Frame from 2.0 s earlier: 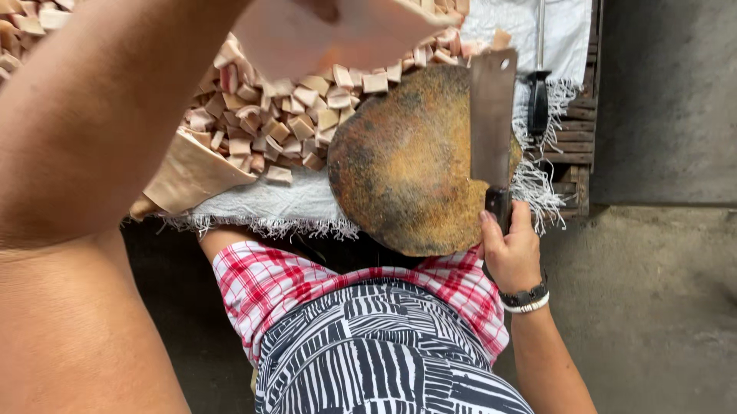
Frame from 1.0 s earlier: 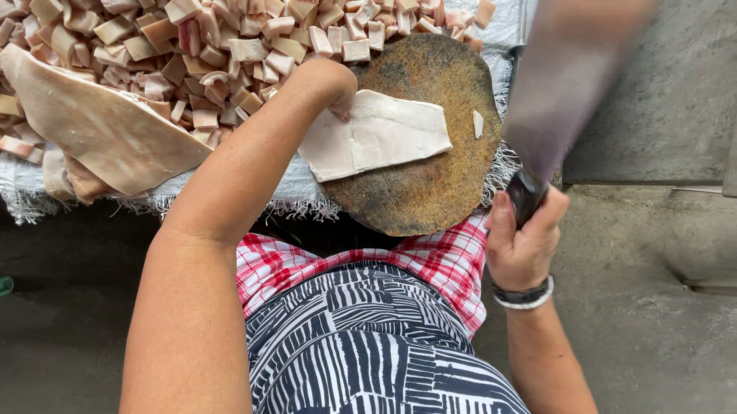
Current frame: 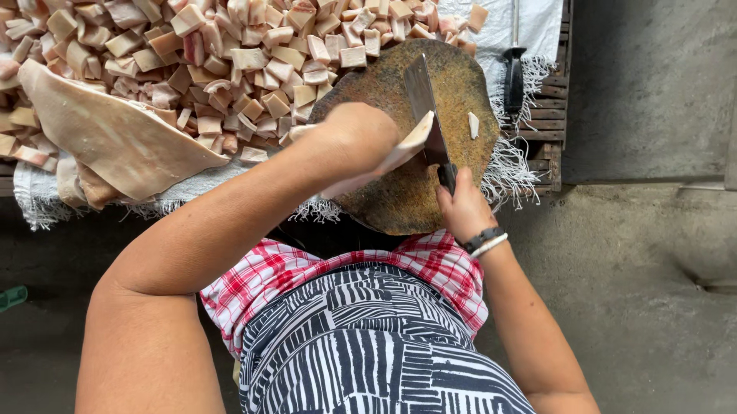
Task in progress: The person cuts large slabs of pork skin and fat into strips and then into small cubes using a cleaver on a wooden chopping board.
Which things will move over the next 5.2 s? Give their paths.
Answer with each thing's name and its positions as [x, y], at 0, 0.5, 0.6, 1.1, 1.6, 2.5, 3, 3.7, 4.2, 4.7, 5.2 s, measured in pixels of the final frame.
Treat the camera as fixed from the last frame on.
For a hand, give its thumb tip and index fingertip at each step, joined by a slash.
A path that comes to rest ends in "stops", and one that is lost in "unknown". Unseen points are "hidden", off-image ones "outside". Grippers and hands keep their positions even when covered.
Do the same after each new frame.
steel cleaver with black handle: [428, 115] [433, 131] [433, 129] [426, 95] [464, 96] [429, 128] [422, 118] [415, 115] [442, 175] [479, 111] [421, 144]
white slab of pork skin and fat: [380, 161] [354, 133] [349, 128] [340, 128] [354, 129] [361, 132] [352, 135] [347, 138] [344, 137] [380, 139] [375, 148]
left hand: [371, 146]/[373, 150] [375, 141]/[368, 109] [388, 135]/[382, 108] [400, 159]/[407, 148] [405, 136]/[405, 114] [396, 148]/[390, 91] [396, 148]/[392, 124] [412, 151]/[412, 153] [409, 162]/[410, 159] [402, 108]/[406, 54] [351, 75]/[347, 38]
right hand: [440, 188]/[459, 183] [446, 200]/[465, 194] [446, 202]/[467, 194] [439, 169]/[459, 162] [469, 176]/[482, 174] [448, 209]/[465, 196] [440, 197]/[458, 192] [441, 194]/[458, 188] [464, 242]/[481, 234] [480, 198]/[492, 196] [444, 211]/[462, 203]

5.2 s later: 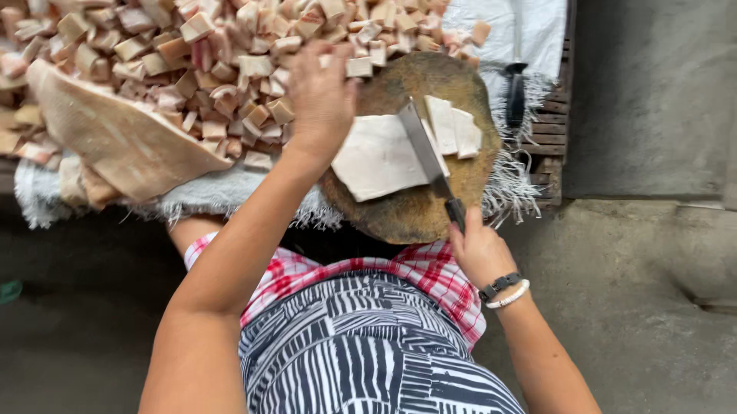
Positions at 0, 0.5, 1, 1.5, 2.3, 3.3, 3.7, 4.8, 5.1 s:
steel cleaver with black handle: [426, 152] [422, 133] [441, 184] [428, 127] [426, 152] [421, 128] [433, 169] [451, 156] [442, 189]
white slab of pork skin and fat: [380, 155] [378, 155] [376, 160] [377, 172] [384, 155] [392, 169] [389, 168] [379, 167] [382, 167]
left hand: [359, 82]/[356, 45] [396, 144]/[389, 117] [388, 146]/[391, 134] [414, 191]/[414, 178] [350, 85]/[340, 46] [396, 151]/[399, 142] [409, 157]/[407, 159] [379, 138]/[380, 136] [382, 144]/[383, 142]
right hand: [447, 220]/[465, 213] [445, 210]/[462, 205] [466, 256]/[484, 249] [456, 199]/[474, 192] [457, 210]/[473, 205] [448, 204]/[464, 197] [464, 238]/[481, 229] [469, 242]/[479, 235] [461, 270]/[471, 268]

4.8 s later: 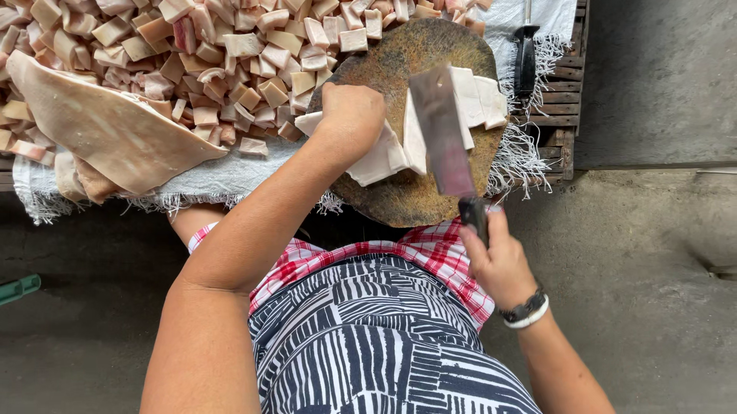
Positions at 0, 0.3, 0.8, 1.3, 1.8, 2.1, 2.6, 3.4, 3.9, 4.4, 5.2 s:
steel cleaver with black handle: [443, 138] [436, 173] [427, 166] [441, 199] [429, 125] [458, 118] [456, 79] [426, 124] [420, 95] [440, 158] [443, 156]
white slab of pork skin and fat: [368, 153] [371, 153] [366, 155] [370, 157] [387, 163] [410, 136] [409, 127] [409, 139] [404, 144] [410, 144] [410, 136]
left hand: [368, 122]/[370, 119] [372, 128]/[373, 126] [403, 161]/[397, 159] [369, 148]/[367, 131] [393, 160]/[403, 143] [407, 115]/[420, 73] [375, 112]/[373, 91] [397, 124]/[387, 79] [397, 117]/[397, 97] [402, 124]/[411, 107] [393, 120]/[398, 102]
right hand: [464, 229]/[476, 222] [457, 258]/[468, 255] [444, 241]/[464, 236] [468, 273]/[488, 269] [457, 201]/[472, 197] [465, 202]/[479, 199] [464, 184]/[476, 183] [442, 199]/[459, 189] [432, 167]/[451, 158] [448, 229]/[468, 218] [465, 224]/[482, 214]

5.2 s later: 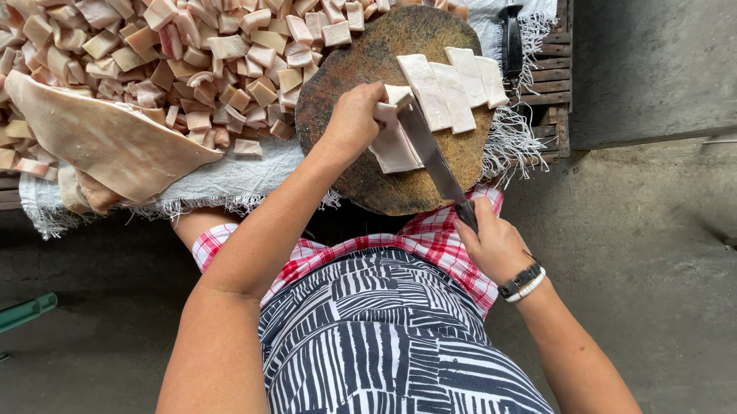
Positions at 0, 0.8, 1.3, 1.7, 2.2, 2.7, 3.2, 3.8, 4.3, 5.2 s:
steel cleaver with black handle: [430, 155] [419, 148] [422, 143] [438, 169] [397, 118] [445, 189] [394, 126] [425, 131] [415, 151] [440, 109]
white slab of pork skin and fat: [394, 138] [393, 139] [390, 138] [388, 141] [416, 164] [384, 139] [376, 138] [371, 133] [376, 153] [394, 131]
left hand: [378, 123]/[382, 105] [394, 138]/[395, 125] [378, 132]/[377, 104] [386, 138]/[375, 104] [413, 172]/[415, 158] [376, 127]/[378, 121] [367, 130]/[373, 122] [356, 123]/[362, 116] [360, 143]/[367, 132] [379, 165]/[376, 127]
right hand: [456, 221]/[472, 210] [443, 213]/[461, 201] [453, 211]/[466, 200] [479, 234]/[495, 219] [440, 192]/[453, 177] [476, 249]/[495, 236] [431, 189]/[446, 177] [454, 208]/[468, 195] [433, 220]/[452, 210] [454, 185]/[468, 176]

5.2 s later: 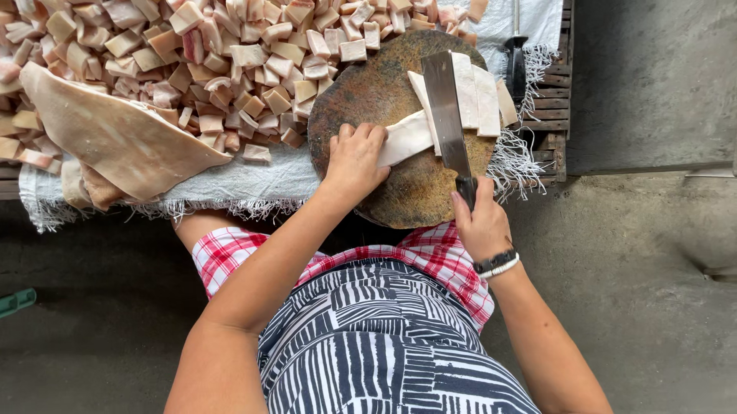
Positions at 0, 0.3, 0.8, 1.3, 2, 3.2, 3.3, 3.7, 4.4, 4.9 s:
steel cleaver with black handle: [447, 121] [437, 125] [437, 145] [440, 153] [550, 94] [436, 156] [434, 152] [435, 167] [409, 136] [409, 136]
white slab of pork skin and fat: [401, 139] [399, 137] [394, 140] [394, 142] [396, 141] [391, 145] [392, 144] [393, 142] [382, 146] [391, 151]
left hand: [384, 172]/[383, 135] [381, 169]/[379, 141] [382, 172]/[376, 144] [383, 173]/[374, 146] [387, 174]/[379, 141] [385, 171]/[377, 139] [385, 170]/[377, 139] [386, 169]/[381, 138] [384, 167]/[374, 139] [390, 173]/[384, 152]
right hand: [457, 194]/[471, 187] [456, 195]/[473, 186] [454, 215]/[472, 205] [459, 220]/[479, 214] [476, 198]/[496, 195] [449, 226]/[467, 222] [450, 225]/[468, 218] [453, 233]/[472, 226] [429, 212]/[448, 198] [431, 215]/[445, 209]

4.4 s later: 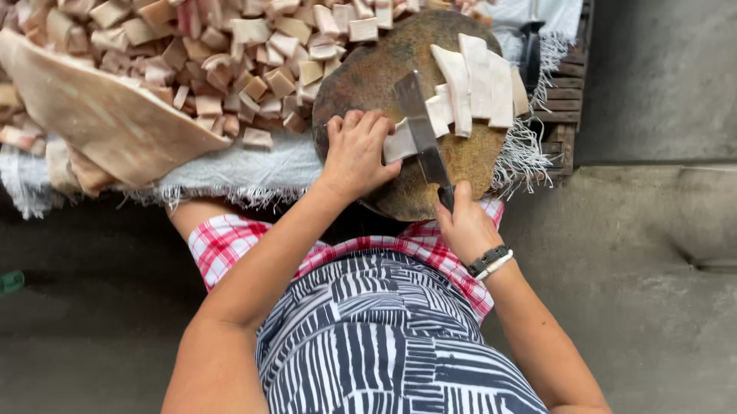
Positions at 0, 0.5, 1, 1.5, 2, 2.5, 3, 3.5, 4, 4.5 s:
steel cleaver with black handle: [423, 135] [423, 134] [428, 117] [428, 120] [434, 162] [441, 145] [467, 135] [442, 140] [583, 102] [428, 149]
left hand: [397, 164]/[389, 134] [401, 170]/[397, 149] [399, 172]/[396, 150] [399, 175]/[396, 152] [397, 165]/[393, 144] [402, 170]/[396, 149] [403, 168]/[396, 148] [403, 167]/[396, 148] [384, 151]/[371, 136] [396, 159]/[382, 132]
right hand: [437, 211]/[457, 199] [439, 215]/[453, 209] [441, 198]/[454, 191] [445, 204]/[460, 202] [452, 236]/[468, 230] [451, 230]/[468, 223] [470, 227]/[480, 224] [455, 222]/[467, 217] [481, 211]/[500, 206] [446, 231]/[461, 230]

